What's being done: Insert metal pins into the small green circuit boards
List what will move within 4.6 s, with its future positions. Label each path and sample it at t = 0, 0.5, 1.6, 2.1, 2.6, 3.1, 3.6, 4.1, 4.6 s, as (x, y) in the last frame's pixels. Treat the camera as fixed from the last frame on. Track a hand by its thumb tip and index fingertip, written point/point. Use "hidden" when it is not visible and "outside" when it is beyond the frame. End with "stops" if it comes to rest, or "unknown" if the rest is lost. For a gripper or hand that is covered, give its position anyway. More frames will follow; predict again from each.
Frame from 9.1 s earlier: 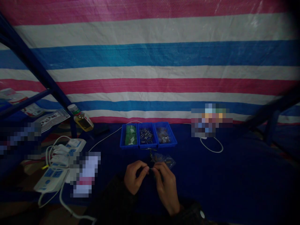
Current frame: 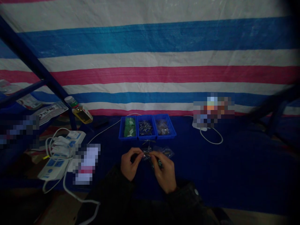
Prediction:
left hand: (142, 153)/(142, 153) (142, 154)/(144, 154) (143, 155)/(145, 157) (143, 154)/(145, 155) (146, 157)/(146, 158) (146, 158)/(146, 159) (146, 157)/(147, 159) (148, 159)/(147, 161) (144, 157)/(146, 156)

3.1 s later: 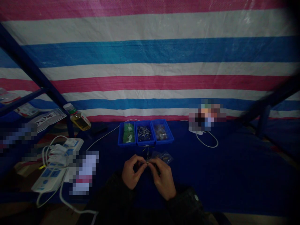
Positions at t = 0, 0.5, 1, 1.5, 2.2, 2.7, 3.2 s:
left hand: (146, 164)/(146, 165) (146, 163)/(147, 165) (148, 165)/(147, 167) (145, 163)/(146, 161) (144, 162)/(145, 163) (141, 161)/(147, 159) (146, 165)/(146, 166)

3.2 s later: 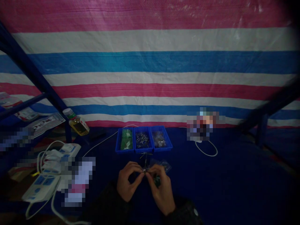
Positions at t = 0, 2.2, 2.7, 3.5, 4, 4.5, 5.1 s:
small clear plastic bag of metal parts: (145, 171) (155, 164) stops
left hand: (143, 173)/(144, 174) (141, 162)/(142, 158) (142, 158)/(143, 156) (140, 158)/(140, 158) (142, 164)/(142, 166) (145, 169)/(146, 171) (142, 168)/(143, 174)

